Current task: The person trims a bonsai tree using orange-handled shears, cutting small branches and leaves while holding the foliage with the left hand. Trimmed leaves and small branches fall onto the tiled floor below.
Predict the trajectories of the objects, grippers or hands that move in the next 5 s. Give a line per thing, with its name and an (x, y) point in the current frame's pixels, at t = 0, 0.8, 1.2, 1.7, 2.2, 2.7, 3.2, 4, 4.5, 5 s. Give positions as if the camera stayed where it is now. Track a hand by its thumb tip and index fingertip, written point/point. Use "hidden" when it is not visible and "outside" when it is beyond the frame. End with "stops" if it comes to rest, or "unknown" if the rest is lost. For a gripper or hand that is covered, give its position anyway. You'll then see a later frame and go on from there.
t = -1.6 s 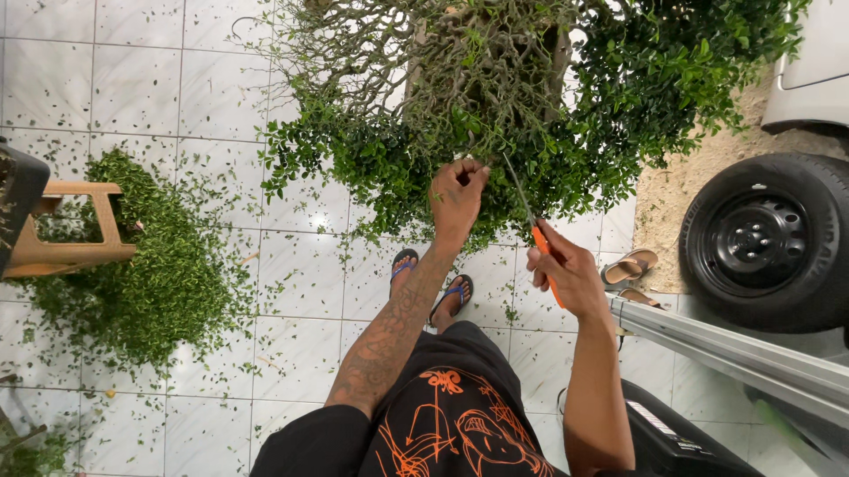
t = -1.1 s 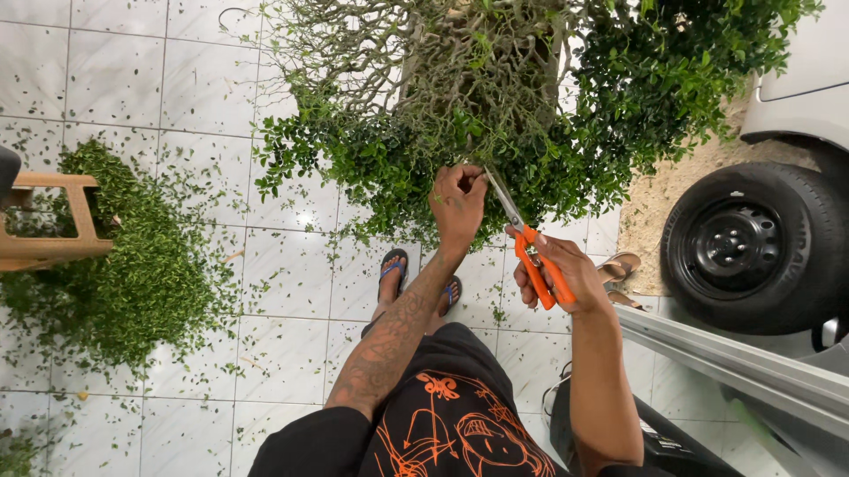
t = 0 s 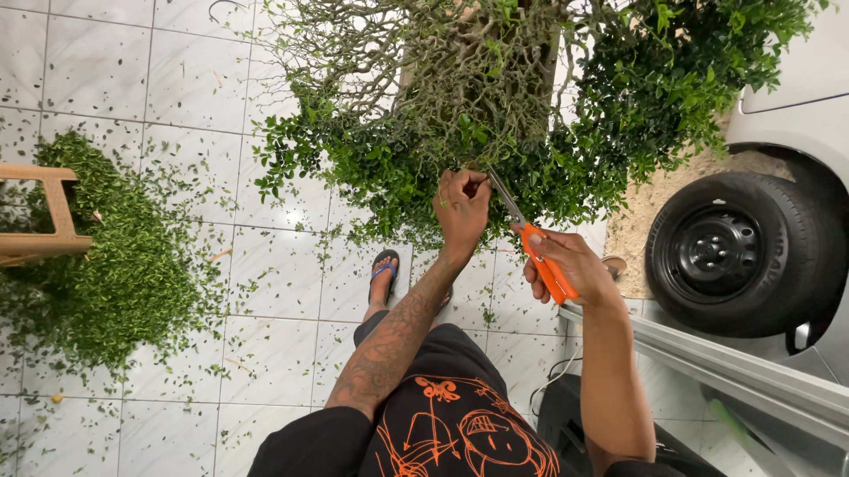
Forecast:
orange-handled shears: (527, 232) (542, 243) (544, 258) (561, 285) (575, 299) (532, 264) (518, 248) (525, 233) stops
left hand: (483, 177)/(479, 182) (474, 173)/(474, 169) (481, 168)/(489, 179) (478, 177)/(474, 196) (497, 170)/(497, 179) (477, 166)/(485, 167) (477, 165)/(491, 174) stops
right hand: (532, 237)/(515, 238) (550, 252)/(527, 244) (554, 269)/(527, 259) (571, 300)/(543, 282) (584, 322)/(559, 287) (527, 297)/(532, 261) (503, 274)/(525, 239) (511, 259)/(535, 227) stops

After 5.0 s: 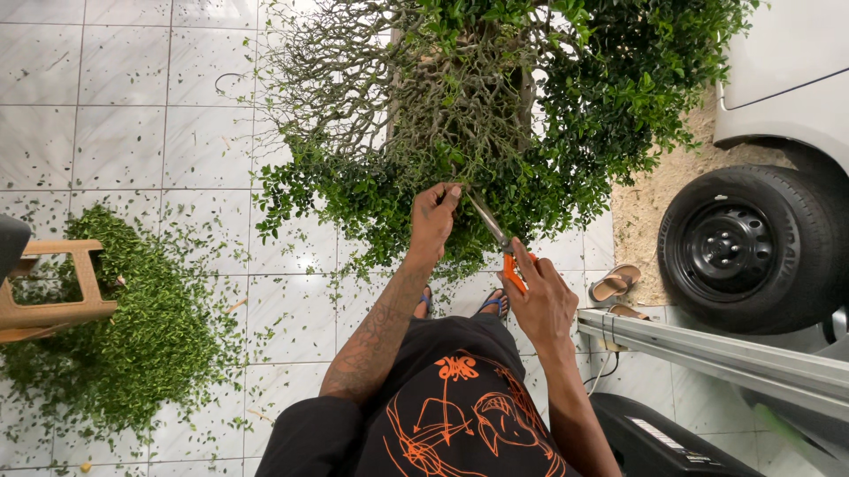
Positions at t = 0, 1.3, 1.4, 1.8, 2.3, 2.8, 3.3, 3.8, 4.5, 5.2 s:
orange-handled shears: (505, 246) (511, 243) (513, 245) (490, 267) (485, 259) (508, 271) (489, 264) (488, 252) (492, 257) (489, 250)
left hand: (456, 187)/(467, 189) (465, 199)/(467, 193) (461, 198)/(464, 192) (453, 197)/(459, 195) (451, 196)/(455, 198) (471, 209)/(464, 204) (447, 195)/(456, 200) (452, 189)/(457, 194) (451, 197)/(460, 194) (451, 199)/(460, 195)
right hand: (501, 275)/(516, 241) (501, 269)/(521, 235) (501, 275)/(521, 241) (495, 282)/(480, 286) (487, 278)/(484, 265) (509, 294)/(500, 266) (474, 288)/(498, 254) (475, 275)/(498, 241) (481, 282)/(503, 249) (475, 275)/(498, 243)

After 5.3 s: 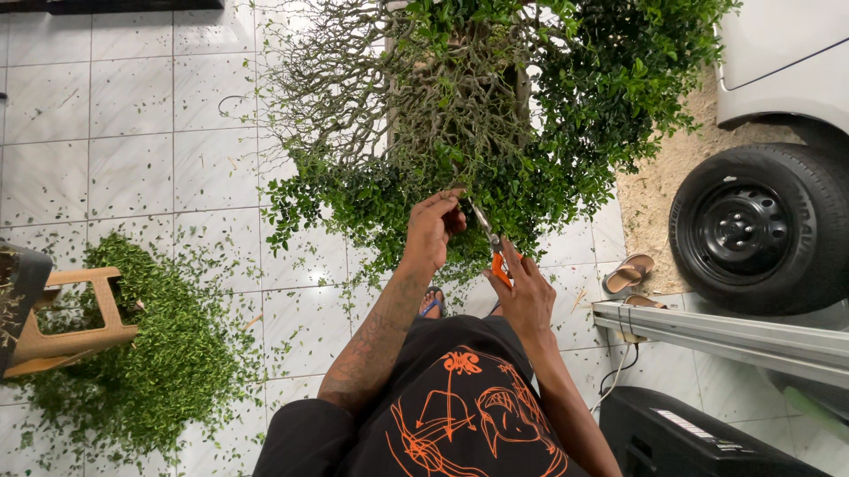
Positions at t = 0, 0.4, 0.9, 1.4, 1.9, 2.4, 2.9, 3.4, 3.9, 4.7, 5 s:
orange-handled shears: (495, 246) (500, 251) (507, 253) (511, 255) (506, 258) (509, 253) (504, 279) (505, 276) (507, 274) (514, 280) (521, 277)
left hand: (454, 199)/(462, 196) (457, 200)/(466, 193) (464, 207)/(471, 193) (458, 207)/(462, 186) (460, 206)/(460, 185) (460, 208)/(460, 185) (461, 213)/(458, 185) (461, 215)/(456, 186) (464, 215)/(458, 187) (471, 213)/(483, 222) (460, 251)/(465, 244)
right hand: (483, 272)/(503, 239) (491, 281)/(512, 243) (502, 282)/(518, 246) (498, 286)/(519, 248) (497, 284)/(514, 248) (497, 283)/(516, 247) (524, 288)/(493, 304) (530, 276)/(496, 303) (533, 274)/(503, 302) (536, 292)/(494, 281) (539, 298)/(503, 271)

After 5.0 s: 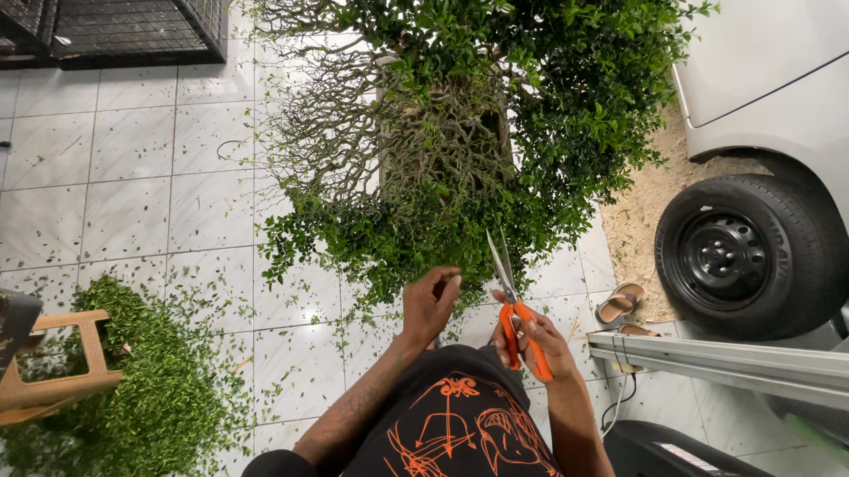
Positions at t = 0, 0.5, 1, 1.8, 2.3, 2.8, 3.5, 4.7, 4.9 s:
orange-handled shears: (512, 302) (483, 315) (478, 321) (542, 291) (533, 276) (531, 275) (528, 264) (536, 276) (534, 274)
left hand: (453, 278)/(457, 271) (449, 301)/(450, 299) (466, 306)/(461, 296) (475, 236)/(475, 233) (475, 242)/(465, 235) (475, 235)/(470, 234) (471, 237)/(470, 244) (466, 237)/(469, 228) (480, 234)/(469, 218)
right hand: (529, 322)/(495, 297) (485, 342)/(470, 302) (478, 349)/(470, 319) (537, 317)/(544, 288) (523, 300)/(537, 269) (523, 301)/(536, 269) (530, 287)/(531, 255) (534, 304)/(540, 271) (534, 301)/(537, 267)

